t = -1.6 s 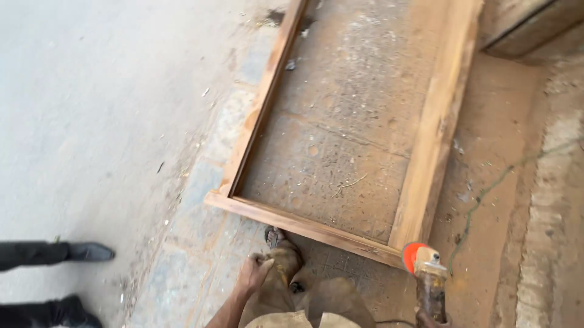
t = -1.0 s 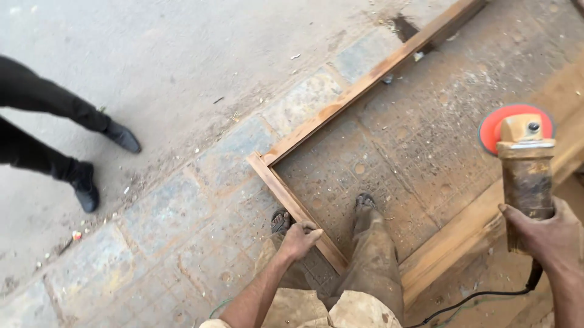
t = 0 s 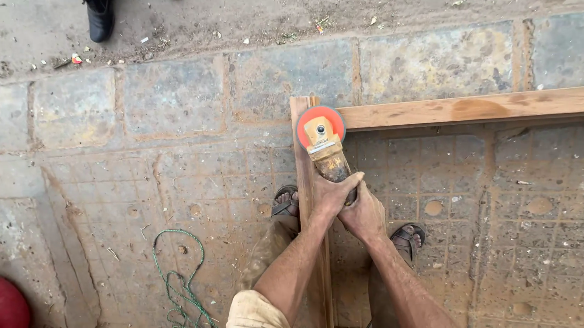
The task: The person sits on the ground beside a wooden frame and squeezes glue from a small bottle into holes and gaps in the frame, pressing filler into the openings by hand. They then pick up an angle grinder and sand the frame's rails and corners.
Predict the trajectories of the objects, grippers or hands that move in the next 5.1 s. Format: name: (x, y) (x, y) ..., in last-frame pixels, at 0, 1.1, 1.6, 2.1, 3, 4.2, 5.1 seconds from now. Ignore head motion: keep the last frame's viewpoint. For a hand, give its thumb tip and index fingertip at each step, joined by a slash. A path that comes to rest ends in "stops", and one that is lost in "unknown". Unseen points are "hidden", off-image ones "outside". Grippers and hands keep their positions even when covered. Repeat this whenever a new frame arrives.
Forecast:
angle grinder with orange sanding disc: (328, 157) (332, 152) (332, 154) (331, 157) (413, 161) (352, 155) (387, 155)
left hand: (360, 175)/(340, 167) (358, 178)/(338, 167) (358, 177)/(332, 164) (356, 178)/(331, 165) (433, 187)/(398, 168) (387, 173)/(359, 165) (424, 172)/(393, 164)
right hand: (337, 201)/(356, 183) (333, 196)/(353, 186) (335, 196)/(354, 185) (334, 198)/(353, 188) (399, 203)/(420, 195) (366, 197)/(383, 181) (400, 196)/(414, 185)

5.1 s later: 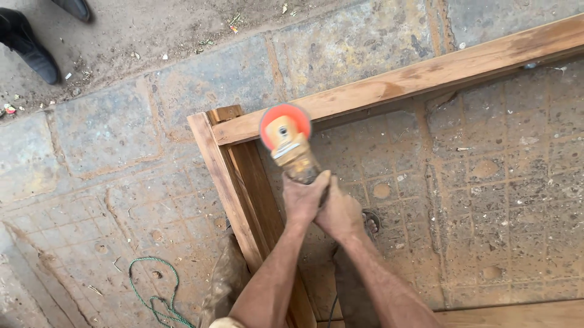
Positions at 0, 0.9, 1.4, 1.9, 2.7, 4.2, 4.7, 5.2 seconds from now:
angle grinder with orange sanding disc: (295, 159) (361, 140) (442, 129) (283, 162) (392, 143) outside hidden hidden
left hand: (328, 173)/(304, 167) (393, 164)/(358, 153) (456, 167)/(417, 144) (320, 173)/(298, 169) (418, 169)/(381, 155) outside unknown
right hand: (316, 200)/(332, 184) (361, 187)/(378, 173) (410, 183)/(432, 175) (313, 200)/(326, 178) (381, 191)/(395, 184) outside unknown

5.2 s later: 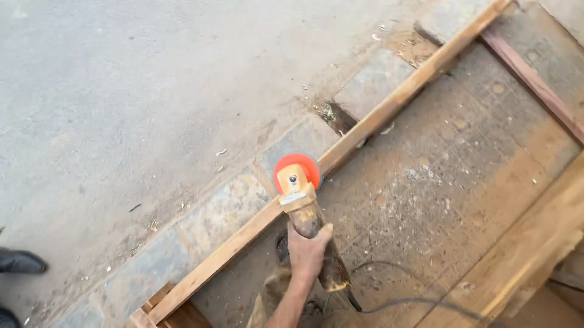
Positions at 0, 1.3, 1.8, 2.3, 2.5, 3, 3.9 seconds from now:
angle grinder with orange sanding disc: (304, 213) (307, 221) (326, 200) (301, 222) (322, 200) (360, 171) (346, 187)
left hand: (329, 215)/(305, 201) (324, 219)/(308, 223) (344, 206)/(325, 208) (319, 219)/(308, 223) (342, 202)/(323, 208) (376, 178)/(353, 179) (364, 191)/(345, 195)
right hand: (555, 277)/(556, 266) (328, 248)/(334, 232) (340, 230)/(345, 215) (327, 245)/(331, 229) (342, 229)/(347, 215) (365, 202)/(371, 189) (358, 218)/(364, 205)

